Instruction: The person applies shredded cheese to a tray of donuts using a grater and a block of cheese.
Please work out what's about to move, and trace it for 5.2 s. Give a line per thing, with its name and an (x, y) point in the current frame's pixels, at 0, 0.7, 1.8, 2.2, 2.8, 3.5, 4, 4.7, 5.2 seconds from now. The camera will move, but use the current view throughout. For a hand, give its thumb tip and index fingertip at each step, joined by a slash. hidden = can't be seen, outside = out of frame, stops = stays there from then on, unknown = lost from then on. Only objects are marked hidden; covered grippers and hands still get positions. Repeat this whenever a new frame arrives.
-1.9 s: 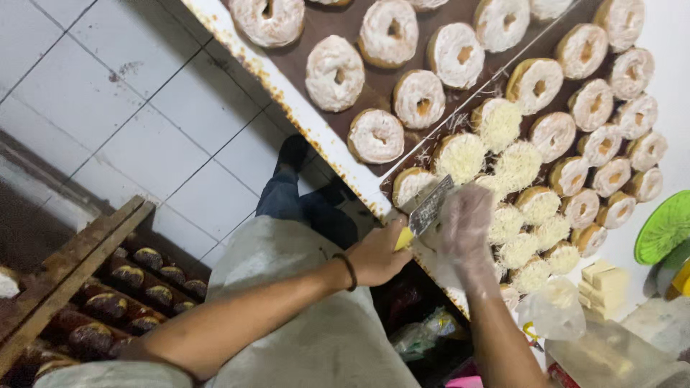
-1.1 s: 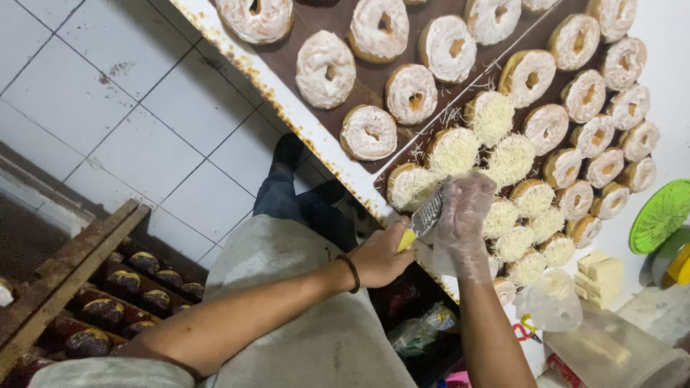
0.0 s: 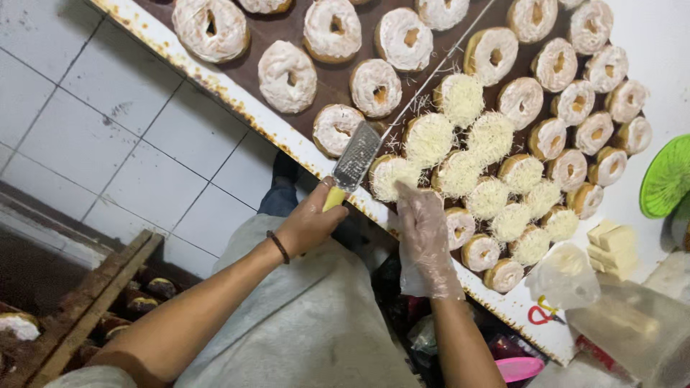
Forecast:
metal grater with yellow handle: (350, 168) (356, 164) (414, 231) (425, 223) (419, 228) (419, 226) (418, 229) (422, 238) (419, 233)
small sliver of cheese: hidden (450, 248) (439, 231) (427, 229) (431, 218) (441, 218) hidden hidden hidden
left hand: (348, 208)/(342, 175) (344, 211)/(342, 180) (413, 264)/(405, 237) (420, 259)/(415, 235) (413, 264)/(405, 242) (410, 265)/(404, 239) (409, 266)/(403, 244) (408, 275)/(407, 245) (406, 268)/(405, 244)
right hand: (403, 203)/(400, 187) (450, 248)/(453, 229) (441, 238)/(439, 228) (431, 232)/(433, 223) (434, 218)/(438, 217) (443, 223)/(445, 219) (434, 244)/(429, 242) (456, 222)/(454, 223) (467, 228)/(471, 224)

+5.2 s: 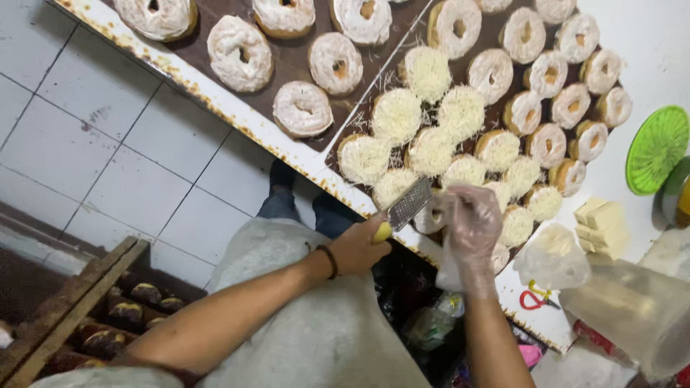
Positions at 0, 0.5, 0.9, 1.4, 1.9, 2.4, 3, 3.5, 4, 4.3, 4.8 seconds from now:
metal grater with yellow handle: (402, 210) (356, 171) (354, 179) (425, 221) (431, 210) (429, 208) (432, 215) (431, 219) (441, 219) (439, 213) (441, 218)
small sliver of cheese: hidden hidden hidden (447, 225) (435, 218) (449, 203) (442, 208) (437, 222) (432, 234) (430, 240) hidden
left hand: (390, 246)/(389, 223) (343, 212)/(341, 182) (343, 220)/(341, 194) (413, 254)/(411, 235) (418, 246)/(416, 219) (415, 243)/(416, 223) (419, 248)/(417, 221) (418, 251)/(417, 222) (424, 252)/(424, 227) (422, 249)/(417, 231) (423, 256)/(421, 227)
right hand: (445, 196)/(449, 192) (410, 213)/(408, 194) (407, 214)/(407, 204) (443, 228)/(448, 212) (436, 225)/(440, 217) (453, 207)/(451, 206) (449, 205)/(445, 209) (457, 202)/(450, 210) (468, 206)/(465, 210) (441, 220)/(437, 224) (451, 220)/(449, 222)

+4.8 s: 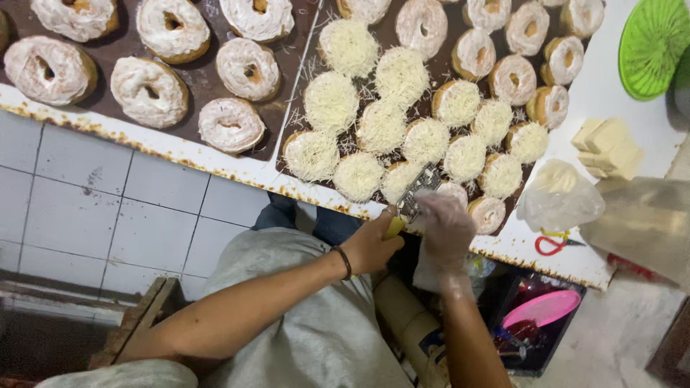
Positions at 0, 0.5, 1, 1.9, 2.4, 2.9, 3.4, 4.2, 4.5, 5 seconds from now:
metal grater with yellow handle: (411, 198) (420, 213) (360, 206) (394, 248) (403, 189) (446, 172) (556, 210) (419, 237) (303, 244) outside
large block of cheese: (556, 178) (556, 178) (556, 178) (556, 178) (573, 167) (592, 181) (583, 239) (463, 363) (314, 372) (117, 312)
clear plastic bag: (560, 198) (560, 198) (560, 198) (560, 198) (580, 179) (583, 195) (577, 251) (449, 340) (301, 369) outside
left hand: (399, 241)/(395, 211) (402, 255)/(399, 220) (358, 255)/(348, 223) (406, 285)/(397, 266) (414, 237)/(400, 214) (443, 221)/(435, 189) (550, 251)/(546, 225) (419, 275)/(414, 257) (313, 285)/(311, 285) outside
right hand: (421, 197)/(421, 199) (429, 242)/(431, 234) (414, 191)/(402, 180) (516, 211)/(514, 207) (539, 171)/(587, 153) (553, 189)/(565, 169) (531, 261)/(522, 242) (414, 253)/(380, 245) (257, 241)/(230, 242) (92, 156)/(78, 169)

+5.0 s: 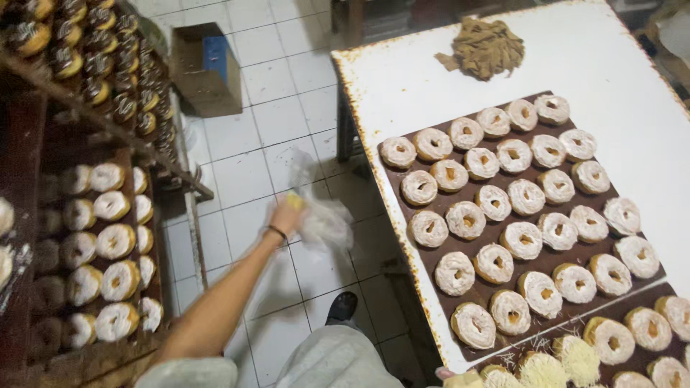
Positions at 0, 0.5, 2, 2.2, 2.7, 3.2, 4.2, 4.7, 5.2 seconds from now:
metal grater with yellow handle: (298, 185) (317, 124) outside outside outside outside outside outside outside
large block of cheese: (464, 382) outside outside outside outside outside outside outside outside
left hand: (316, 204)/(307, 196) (332, 137)/(324, 141) outside outside outside outside outside outside outside
right hand: (483, 294)/(449, 280) outside outside outside outside outside outside outside outside

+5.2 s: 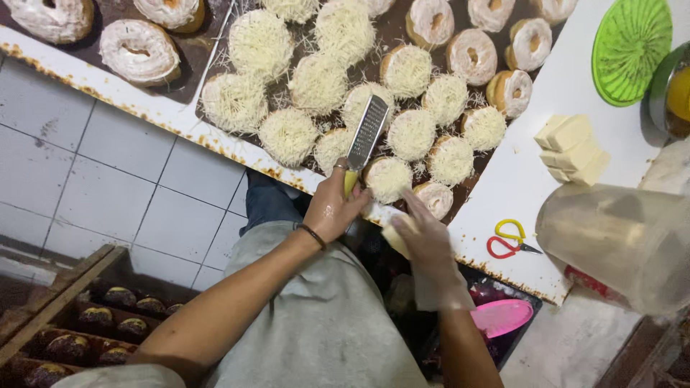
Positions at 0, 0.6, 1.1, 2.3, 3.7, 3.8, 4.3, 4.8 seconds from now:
metal grater with yellow handle: (363, 142) (326, 164) (314, 166) (356, 197) (337, 172) (322, 167) (330, 147) (426, 221)
large block of cheese: (398, 237) (387, 223) (401, 235) (373, 169) (423, 155) (414, 187) (409, 207) (460, 231)
left hand: (367, 191)/(353, 174) (344, 208)/(328, 193) (336, 212)/(321, 195) (361, 243)/(353, 224) (325, 225)/(323, 201) (313, 215)/(311, 189) (319, 198)/(316, 173) (409, 255)/(410, 235)
right hand: (396, 218)/(398, 195) (377, 207)/(397, 166) (387, 220)/(405, 183) (358, 175)/(361, 154) (422, 147)/(432, 136) (409, 169)/(417, 157) (423, 195)/(418, 179) (434, 233)/(478, 231)

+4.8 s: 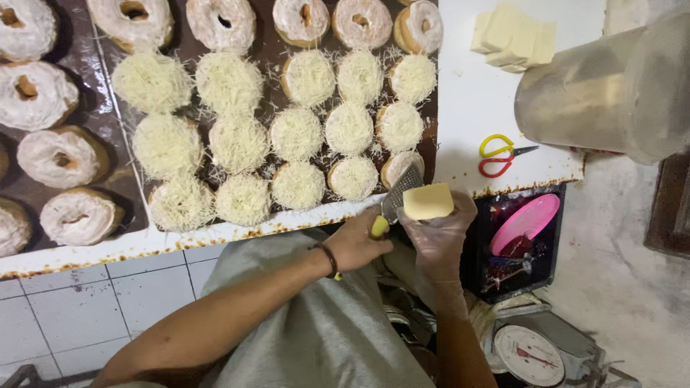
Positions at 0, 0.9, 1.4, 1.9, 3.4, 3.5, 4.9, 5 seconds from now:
metal grater with yellow handle: (396, 199) (413, 195) (416, 188) (415, 191) (240, 170) (217, 175) outside outside
large block of cheese: (428, 202) (449, 167) (454, 160) (451, 174) (439, 205) (443, 198) outside outside
left hand: (391, 245)/(387, 220) (409, 234)/(400, 206) (411, 231)/(404, 202) (412, 234)/(404, 205) (276, 219)/(261, 207) (257, 220)/(243, 209) outside/(10, 251) (7, 252)/(23, 209)
right hand: (402, 216)/(446, 193) (432, 166)/(453, 159) (436, 169)/(454, 160) (434, 180)/(457, 170) (425, 195)/(434, 173) (437, 188)/(445, 170) outside outside

